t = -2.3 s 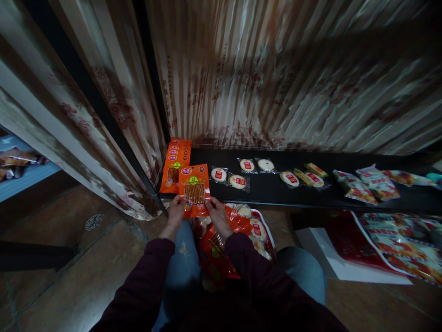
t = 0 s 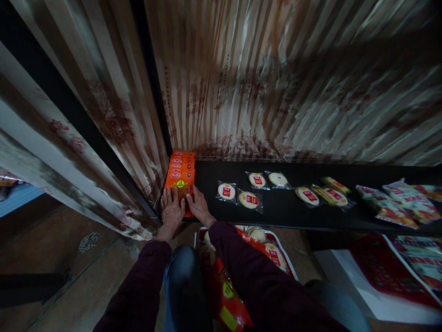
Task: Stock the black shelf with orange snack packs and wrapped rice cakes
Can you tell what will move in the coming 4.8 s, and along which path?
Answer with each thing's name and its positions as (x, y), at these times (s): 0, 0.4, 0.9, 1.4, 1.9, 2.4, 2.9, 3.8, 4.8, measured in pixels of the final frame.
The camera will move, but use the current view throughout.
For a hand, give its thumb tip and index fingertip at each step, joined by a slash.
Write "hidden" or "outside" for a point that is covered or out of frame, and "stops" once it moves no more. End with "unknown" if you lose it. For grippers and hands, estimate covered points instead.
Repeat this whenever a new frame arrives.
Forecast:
orange snack pack: (227, 281) (227, 281) (227, 281) (227, 281) (227, 281) (227, 281) (227, 281) (227, 281) (235, 287)
left hand: (182, 200)/(175, 189) (181, 198)/(174, 187) (180, 198)/(174, 187) (181, 191)/(172, 182) (182, 189)/(173, 180) (181, 189)/(172, 181) (177, 190)/(170, 182) (194, 207)/(197, 201) (230, 277)/(225, 254)
right hand: (188, 195)/(191, 185) (188, 192)/(191, 183) (188, 193)/(189, 183) (188, 192)/(190, 182) (189, 192)/(190, 181) (189, 198)/(189, 185) (190, 196)/(189, 183) (227, 255)/(218, 247) (242, 279)/(235, 261)

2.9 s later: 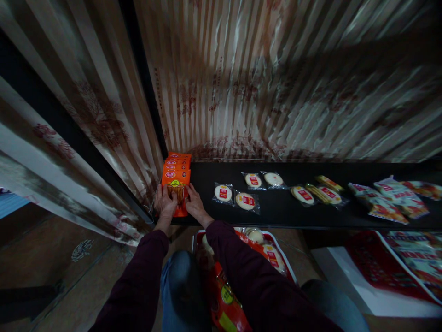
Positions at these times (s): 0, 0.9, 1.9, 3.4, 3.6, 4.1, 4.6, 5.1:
orange snack pack: (225, 285) (225, 285) (231, 290) (236, 298) (236, 294) (231, 266) (228, 265) (227, 265)
left hand: (173, 194)/(166, 186) (190, 211)/(193, 204) (228, 282)/(223, 258) (230, 281)/(227, 273) (223, 271)/(226, 270) (207, 265)/(211, 255) (231, 301)/(230, 271) (221, 280)/(224, 266)
right hand: (187, 199)/(185, 186) (225, 259)/(216, 251) (240, 283)/(233, 265) (254, 279)/(250, 271) (254, 273)/(254, 268) (254, 282)/(256, 279) (245, 283)/(248, 284) (253, 284)/(250, 282)

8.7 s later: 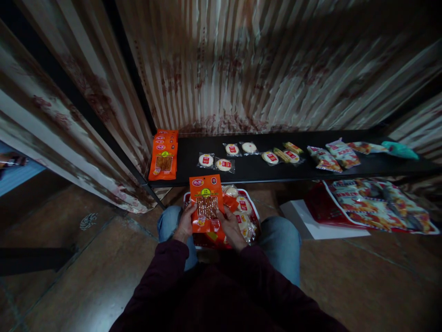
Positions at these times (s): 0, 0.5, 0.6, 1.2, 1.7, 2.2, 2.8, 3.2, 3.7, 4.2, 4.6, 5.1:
orange snack pack: (207, 203) (208, 197) (208, 195) (205, 192) (196, 183) (183, 176) (177, 175) (169, 168) (166, 164) stops
left hand: (199, 205)/(200, 201) (198, 207)/(198, 202) (199, 207)/(198, 202) (194, 202)/(195, 198) (187, 194)/(186, 191) (175, 186)/(173, 186) (167, 181)/(166, 181) unknown
right hand: (216, 210)/(213, 205) (218, 203)/(215, 199) (218, 203)/(215, 199) (213, 201)/(212, 193) (204, 193)/(204, 184) (191, 184)/(189, 181) (185, 183)/(184, 181) (177, 175)/(176, 174) (174, 170)/(172, 169) (174, 170)/(173, 168) (174, 170)/(175, 164) (174, 166)/(175, 156)

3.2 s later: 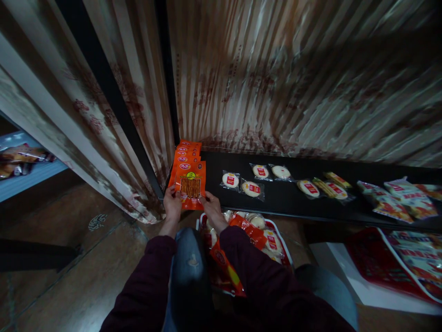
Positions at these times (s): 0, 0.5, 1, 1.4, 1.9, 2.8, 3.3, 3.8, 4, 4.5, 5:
orange snack pack: (191, 185) (186, 179) (186, 178) (185, 178) (185, 177) (184, 177) (185, 177) stops
orange snack pack: (228, 258) (228, 258) (228, 258) (228, 258) (228, 258) (228, 258) (228, 258) (228, 258) (228, 258) (255, 270) (258, 271)
right hand: (199, 195)/(197, 193) (195, 188)/(192, 186) (194, 187)/(193, 184) (194, 187)/(195, 181) (194, 183)/(196, 172) (198, 187)/(198, 178) (213, 219)/(207, 210) (231, 235)/(224, 227) (237, 242)/(231, 233) (249, 267)/(241, 257) (250, 275)/(242, 262)

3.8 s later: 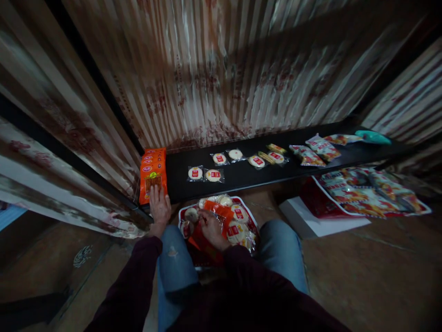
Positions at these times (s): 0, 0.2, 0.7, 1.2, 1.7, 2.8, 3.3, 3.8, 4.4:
left hand: (167, 197)/(164, 188) (194, 219)/(197, 210) (211, 246)/(206, 228) (202, 243)/(198, 229) (194, 239)/(193, 232) (197, 238)/(199, 233) (196, 237)/(195, 232) (197, 244)/(196, 233) (191, 238)/(193, 229)
right hand: (202, 219)/(196, 214) (208, 223)/(202, 218) (221, 239)/(214, 234) (223, 246)/(216, 238) (225, 246)/(217, 238) (226, 244)/(219, 236) (225, 236)/(223, 230) (230, 226)/(232, 224) (227, 223)/(230, 221)

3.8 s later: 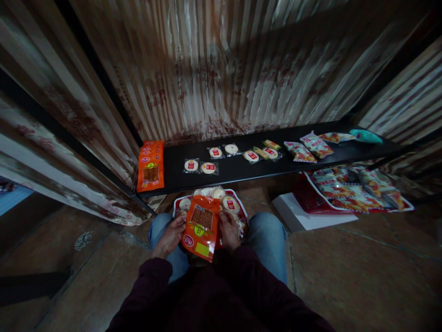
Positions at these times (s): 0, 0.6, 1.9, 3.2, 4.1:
orange snack pack: (201, 225) (201, 222) (192, 210) (191, 219) (192, 212)
left hand: (188, 226)/(188, 217) (183, 221)/(185, 215) (169, 214)/(174, 209) (180, 219)/(180, 212) (176, 217)/(179, 211)
right hand: (220, 213)/(222, 211) (217, 210)/(220, 208) (206, 223)/(211, 223) (206, 224)/(206, 222) (201, 222)/(199, 218)

